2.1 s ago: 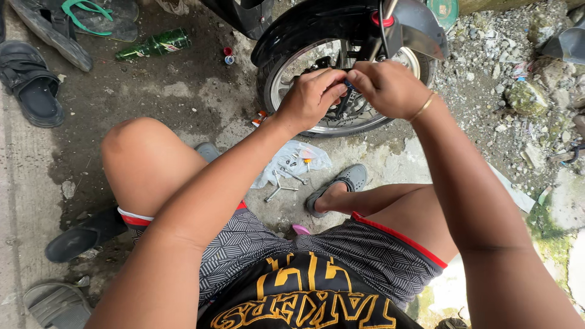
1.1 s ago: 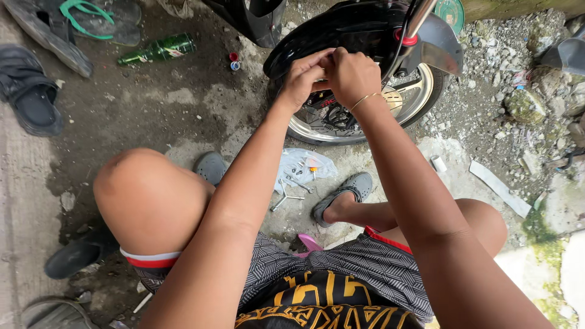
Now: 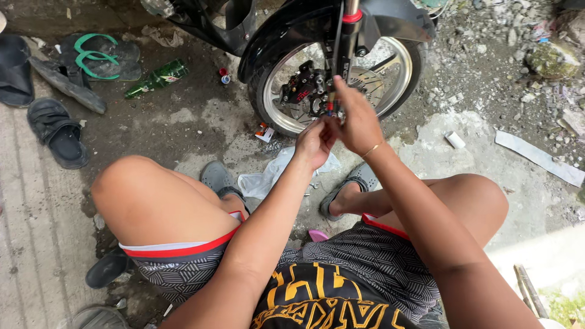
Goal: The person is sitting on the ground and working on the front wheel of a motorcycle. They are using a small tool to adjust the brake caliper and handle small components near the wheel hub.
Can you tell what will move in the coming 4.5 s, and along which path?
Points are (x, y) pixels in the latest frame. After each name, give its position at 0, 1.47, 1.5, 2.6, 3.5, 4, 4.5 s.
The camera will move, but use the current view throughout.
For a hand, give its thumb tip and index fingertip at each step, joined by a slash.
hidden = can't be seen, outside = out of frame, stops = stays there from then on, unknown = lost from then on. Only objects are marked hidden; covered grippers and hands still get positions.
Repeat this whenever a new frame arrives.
black brake hose with red fitting: (335, 64) (328, 66) (328, 66) (281, 32) (281, 39) (286, 38) (286, 44)
left hand: (321, 120)/(328, 117) (333, 113)/(342, 104) (334, 114)/(342, 104) (288, 58)/(285, 56) (297, 69)/(285, 60) (297, 71)/(289, 62) (303, 71)/(293, 67)
right hand: (326, 121)/(338, 76) (337, 120)/(340, 107) (338, 121)/(341, 106) (318, 78)/(310, 71) (308, 78)/(298, 68) (307, 73)/(299, 69) (307, 68)/(301, 69)

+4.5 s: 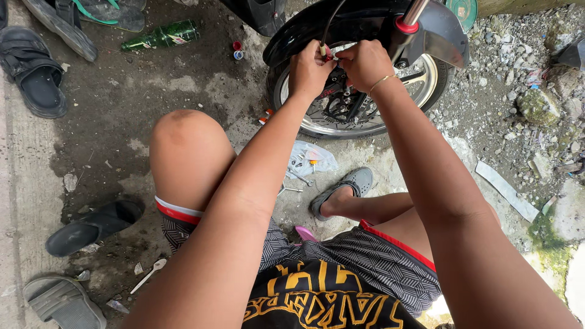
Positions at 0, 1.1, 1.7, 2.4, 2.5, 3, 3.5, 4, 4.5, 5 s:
right hand: (342, 60)/(335, 58) (330, 64)/(347, 57) (339, 58)/(342, 55) (336, 56)/(342, 57) (341, 56)/(344, 55) (334, 62)/(346, 55) (347, 59)/(344, 57) (342, 56)/(344, 49) stops

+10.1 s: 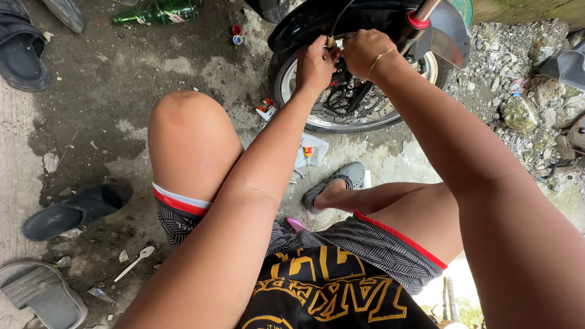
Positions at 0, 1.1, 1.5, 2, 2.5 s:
right hand: (351, 54)/(356, 49) (354, 54)/(355, 51) (355, 59)/(351, 50) (337, 53)/(348, 49) (381, 69)/(388, 72)

